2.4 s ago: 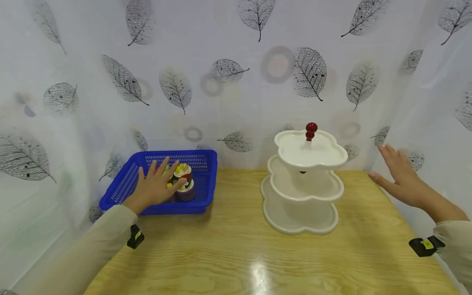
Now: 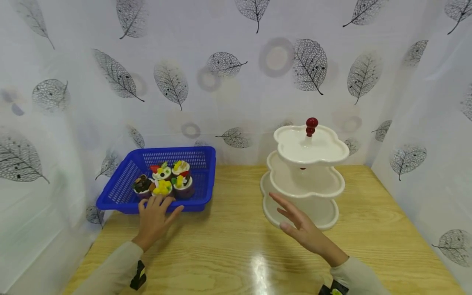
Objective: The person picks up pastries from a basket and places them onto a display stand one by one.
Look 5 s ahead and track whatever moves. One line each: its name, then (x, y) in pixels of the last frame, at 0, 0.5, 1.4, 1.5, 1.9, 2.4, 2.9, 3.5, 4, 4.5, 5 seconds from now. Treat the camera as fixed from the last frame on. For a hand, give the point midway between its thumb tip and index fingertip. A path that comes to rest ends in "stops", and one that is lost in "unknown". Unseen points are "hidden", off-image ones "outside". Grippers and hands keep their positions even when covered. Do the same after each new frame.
blue plastic basket: (160, 178) (166, 180) (204, 187) (207, 188) stops
pink pastry with mixed fruit and chocolate garnish: (183, 187) (188, 187) (224, 196) (226, 197) stops
pink pastry with cream and yellow slices: (181, 169) (185, 169) (219, 178) (222, 178) stops
pink pastry with yellow mango cubes: (162, 189) (168, 191) (204, 201) (206, 202) stops
pastry with dark chocolate topping: (143, 188) (148, 190) (183, 197) (185, 198) stops
left hand: (178, 205) (186, 205) (226, 219) (229, 220) (233, 222) (211, 219) (198, 224) stops
right hand: (276, 210) (277, 210) (283, 211) (283, 211) (283, 212) (278, 209) (272, 192) (247, 180) (233, 186) (232, 191) (231, 194)

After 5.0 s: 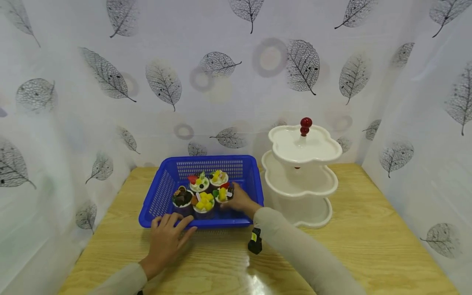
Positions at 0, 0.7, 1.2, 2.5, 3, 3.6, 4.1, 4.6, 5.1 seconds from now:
pink pastry with mixed fruit and chocolate garnish: (224, 197) (225, 198) (227, 186) (315, 134) (327, 138) stops
right hand: (226, 194) (227, 198) (226, 189) (314, 133) (328, 135) (330, 138) (331, 136) (331, 136) (338, 123)

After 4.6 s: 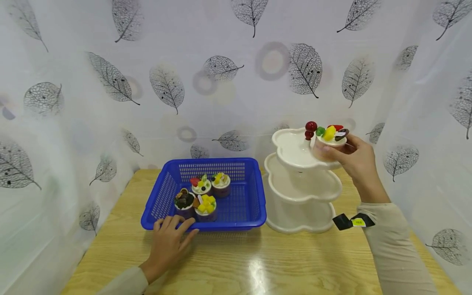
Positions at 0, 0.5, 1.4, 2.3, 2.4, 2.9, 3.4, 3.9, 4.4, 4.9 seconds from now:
pink pastry with cream and yellow slices: (221, 184) (221, 184) (221, 184) (221, 184) (221, 184) (220, 183) (221, 187) (219, 189) (221, 186) (223, 163)
right hand: (333, 139) (340, 126) (229, 139) (224, 173) (225, 175) (222, 181) (223, 187) (220, 191) (221, 186) (220, 160)

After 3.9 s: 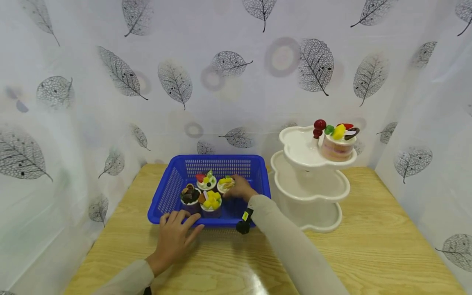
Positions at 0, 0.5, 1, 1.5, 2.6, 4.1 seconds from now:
pink pastry with cream and yellow slices: (226, 186) (227, 183) (230, 160) (252, 135) (311, 139) (309, 144)
right hand: (226, 188) (227, 182) (227, 157) (256, 131) (312, 136) (311, 142)

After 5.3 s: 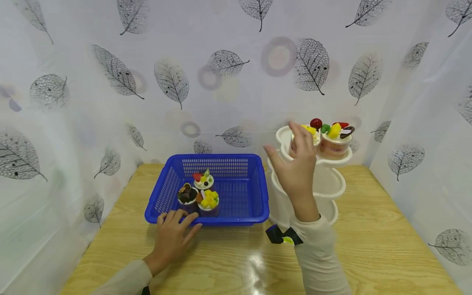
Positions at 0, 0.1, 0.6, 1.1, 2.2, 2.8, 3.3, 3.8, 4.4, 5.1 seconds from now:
pink pastry with yellow mango cubes: (209, 202) (209, 202) (209, 202) (209, 202) (208, 203) (212, 198) (223, 185) (250, 179) (276, 180) (304, 180)
right hand: (276, 134) (261, 140) (215, 182) (210, 198) (210, 205) (211, 198) (222, 185) (249, 178) (276, 179) (306, 175)

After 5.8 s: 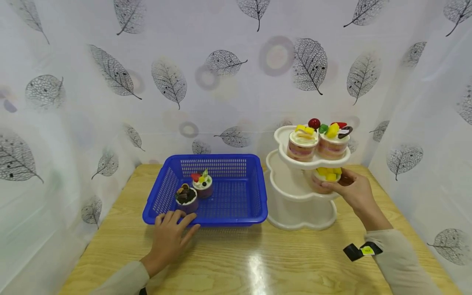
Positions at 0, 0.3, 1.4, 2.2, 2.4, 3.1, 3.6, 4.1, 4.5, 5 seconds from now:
right hand: (330, 174) (333, 175) (338, 175) (280, 184) (248, 182) (196, 189) (191, 196) (190, 198) stops

